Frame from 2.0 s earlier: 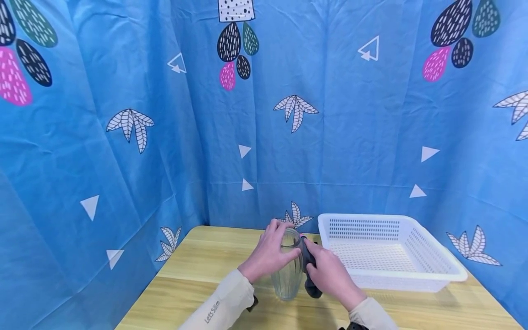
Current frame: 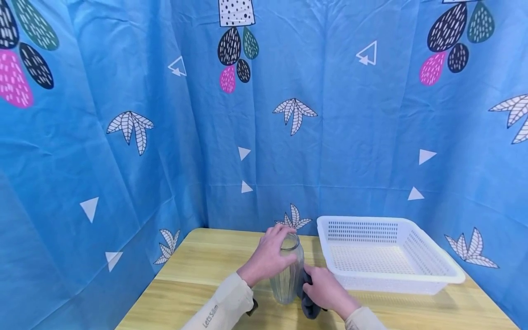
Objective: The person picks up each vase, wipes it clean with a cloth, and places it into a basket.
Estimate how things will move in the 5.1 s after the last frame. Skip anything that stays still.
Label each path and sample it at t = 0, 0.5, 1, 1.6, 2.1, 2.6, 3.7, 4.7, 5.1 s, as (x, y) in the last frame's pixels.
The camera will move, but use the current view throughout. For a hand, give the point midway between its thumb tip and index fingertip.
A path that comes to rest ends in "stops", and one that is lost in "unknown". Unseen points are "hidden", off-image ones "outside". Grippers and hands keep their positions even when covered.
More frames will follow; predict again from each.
dark gray cloth with pink trim: (308, 296) (309, 285) (309, 265) (306, 266) (301, 266) (300, 270) (306, 268) (306, 294) (308, 277)
right hand: (299, 274) (301, 268) (301, 246) (302, 247) (297, 245) (297, 247) (300, 245) (297, 274) (300, 254)

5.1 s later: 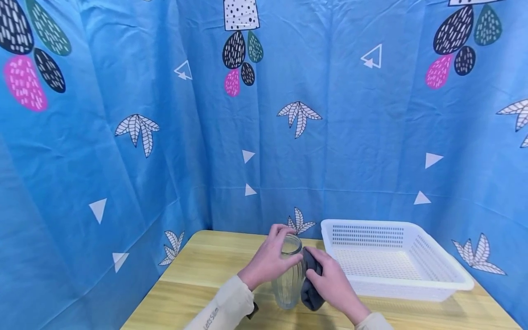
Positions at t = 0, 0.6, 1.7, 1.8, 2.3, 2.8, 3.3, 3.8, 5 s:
dark gray cloth with pink trim: (311, 280) (304, 269) (311, 287) (312, 284) (309, 270) (311, 284) (314, 304) (314, 284) (311, 297)
right hand: (303, 257) (301, 248) (304, 265) (305, 262) (303, 251) (303, 262) (301, 281) (303, 261) (302, 273)

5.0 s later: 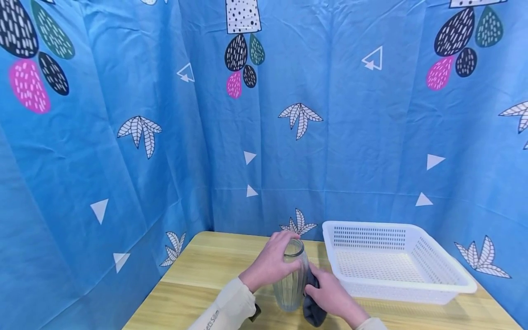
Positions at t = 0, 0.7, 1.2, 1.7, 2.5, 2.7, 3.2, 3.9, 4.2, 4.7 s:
dark gray cloth with pink trim: (313, 299) (316, 272) (313, 275) (315, 290) (317, 296) (317, 286) (313, 278) (314, 305) (317, 301) (314, 266)
right hand: (303, 275) (307, 255) (303, 256) (304, 267) (305, 273) (305, 265) (304, 257) (303, 283) (303, 279) (304, 249)

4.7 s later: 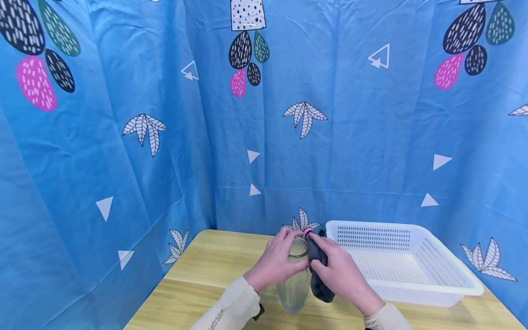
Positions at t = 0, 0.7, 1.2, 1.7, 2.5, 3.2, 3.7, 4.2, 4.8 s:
dark gray cloth with pink trim: (318, 266) (319, 294) (322, 306) (322, 272) (321, 303) (320, 275) (317, 277) (318, 305) (320, 272)
right hand: (308, 248) (307, 271) (305, 293) (310, 255) (305, 280) (309, 255) (307, 255) (305, 283) (309, 251)

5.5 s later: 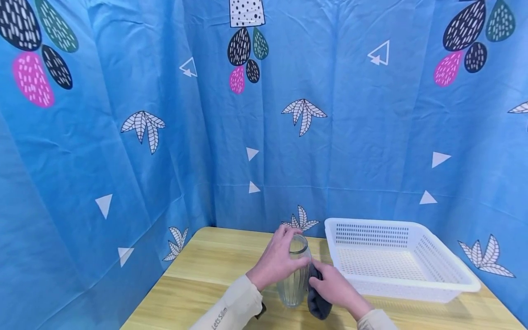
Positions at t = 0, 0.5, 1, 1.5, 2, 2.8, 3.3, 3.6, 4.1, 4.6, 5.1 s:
dark gray cloth with pink trim: (318, 292) (320, 293) (317, 268) (318, 297) (319, 296) (313, 280) (316, 293) (318, 269) (313, 263) (313, 292) (319, 266)
right hand: (306, 269) (307, 270) (308, 248) (306, 275) (306, 274) (304, 262) (307, 273) (312, 251) (307, 249) (306, 272) (309, 250)

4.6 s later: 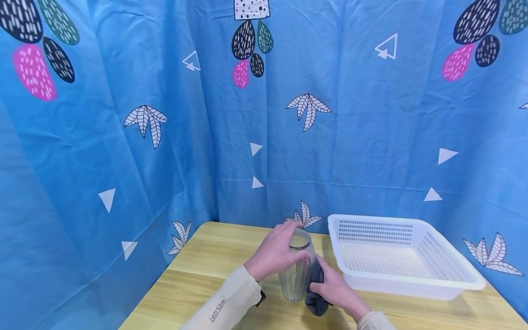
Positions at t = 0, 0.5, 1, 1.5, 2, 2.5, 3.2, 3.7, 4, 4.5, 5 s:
dark gray cloth with pink trim: (317, 289) (323, 263) (320, 278) (319, 296) (323, 266) (318, 274) (323, 278) (318, 263) (317, 280) (320, 288) (322, 256)
right hand: (310, 269) (313, 247) (311, 260) (308, 277) (314, 249) (309, 255) (313, 257) (311, 245) (308, 261) (311, 268) (315, 242)

